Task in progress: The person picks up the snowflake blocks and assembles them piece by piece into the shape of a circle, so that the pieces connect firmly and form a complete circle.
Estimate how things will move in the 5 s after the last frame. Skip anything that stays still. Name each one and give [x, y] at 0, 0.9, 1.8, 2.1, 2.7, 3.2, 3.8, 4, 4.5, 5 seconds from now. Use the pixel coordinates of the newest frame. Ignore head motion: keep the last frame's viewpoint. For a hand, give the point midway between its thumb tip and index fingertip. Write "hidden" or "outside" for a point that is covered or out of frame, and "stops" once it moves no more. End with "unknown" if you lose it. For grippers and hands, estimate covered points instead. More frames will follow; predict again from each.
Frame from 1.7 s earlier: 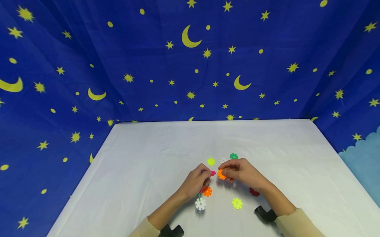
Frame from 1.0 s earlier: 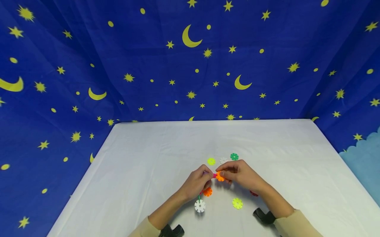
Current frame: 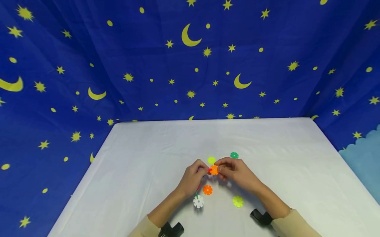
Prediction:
chain of linked snowflake blocks: [199, 186] [194, 176] [194, 177] [195, 178] [196, 179] [197, 181] [198, 182] [198, 182] [197, 186] [194, 184]
orange snowflake block: [214, 170] [202, 158] [202, 160] [203, 160] [205, 162] [206, 164] [207, 165] [208, 166] [205, 166] [199, 163]
orange snowflake block: [208, 190] [208, 192] [211, 182] [212, 171] [215, 164] [214, 164] [214, 165] [214, 165] [211, 164] [206, 161]
left hand: [206, 170] [199, 155] stops
right hand: [215, 168] [207, 191] [211, 183] [213, 172] [216, 165] [215, 165] [214, 167] [214, 167] [213, 165] [208, 174]

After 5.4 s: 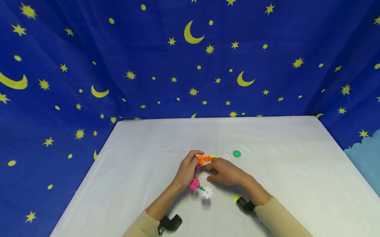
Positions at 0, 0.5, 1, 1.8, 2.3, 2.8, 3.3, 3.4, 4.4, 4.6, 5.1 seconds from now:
chain of linked snowflake blocks: [195, 182] [196, 183] [198, 185] [198, 187] [200, 190] [200, 192] [201, 191] stops
orange snowflake block: [207, 159] [207, 159] [208, 160] [208, 162] [209, 164] [210, 166] [210, 166] [210, 165] [206, 168] stops
white snowflake block: [204, 176] [207, 178] [212, 171] [216, 160] [215, 162] [214, 165] stops
left hand: [200, 157] [203, 158] [204, 159] [203, 160] [206, 163] [210, 165] [209, 160] stops
right hand: [204, 176] [210, 176] [213, 172] [216, 158] [214, 160] [214, 163] [213, 163] [214, 163] [234, 198] [237, 200] [237, 203]

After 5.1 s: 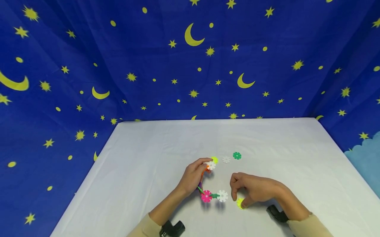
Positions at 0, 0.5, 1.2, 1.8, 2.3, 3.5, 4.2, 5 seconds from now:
yellow snowflake block: [240, 203] [236, 194] [229, 172] [221, 169] [221, 168] [221, 169] [218, 173] [216, 170]
left hand: [208, 162] [209, 163] [209, 164] [210, 163] [212, 164] [215, 168] [211, 171] [212, 168]
right hand: [237, 205] [235, 192] [227, 171] [220, 170] [219, 171] [221, 170] [242, 169] [258, 189]

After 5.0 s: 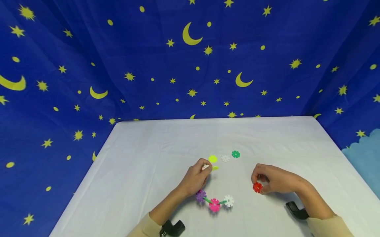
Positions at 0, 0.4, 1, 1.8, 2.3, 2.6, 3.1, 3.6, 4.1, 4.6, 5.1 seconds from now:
red snowflake block: [258, 188] [253, 177] [238, 168] [223, 167] [220, 169] [220, 170] [219, 171] [218, 170] [215, 168] [214, 166] [213, 166]
right hand: [256, 187] [250, 177] [236, 165] [223, 166] [219, 167] [219, 168] [218, 169] [216, 168] [217, 157] [213, 160] [221, 160]

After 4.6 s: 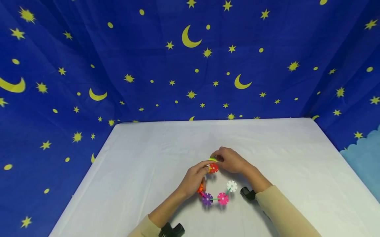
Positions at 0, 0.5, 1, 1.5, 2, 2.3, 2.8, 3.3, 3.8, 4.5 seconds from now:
yellow snowflake block: [213, 160] [219, 161] [224, 165] [220, 169] stops
right hand: [212, 161] [220, 162] [225, 167] [220, 171] [220, 171] [219, 171] [219, 170] [224, 158] [225, 162] [226, 162]

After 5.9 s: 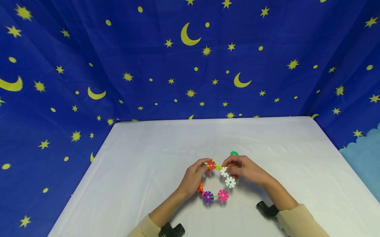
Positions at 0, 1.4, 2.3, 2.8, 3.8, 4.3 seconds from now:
orange snowflake block: [201, 188] [206, 202] stops
red snowflake block: [211, 165] [207, 173] hidden hidden hidden hidden
white snowflake block: [224, 172] [220, 172] [214, 166] stops
green snowflake block: [234, 154] [234, 154] [235, 154] [234, 160] [222, 165] [221, 166]
left hand: [208, 162] [216, 171] [210, 162] stops
right hand: [224, 169] [219, 168] [235, 155] [234, 159] [221, 168] [220, 169]

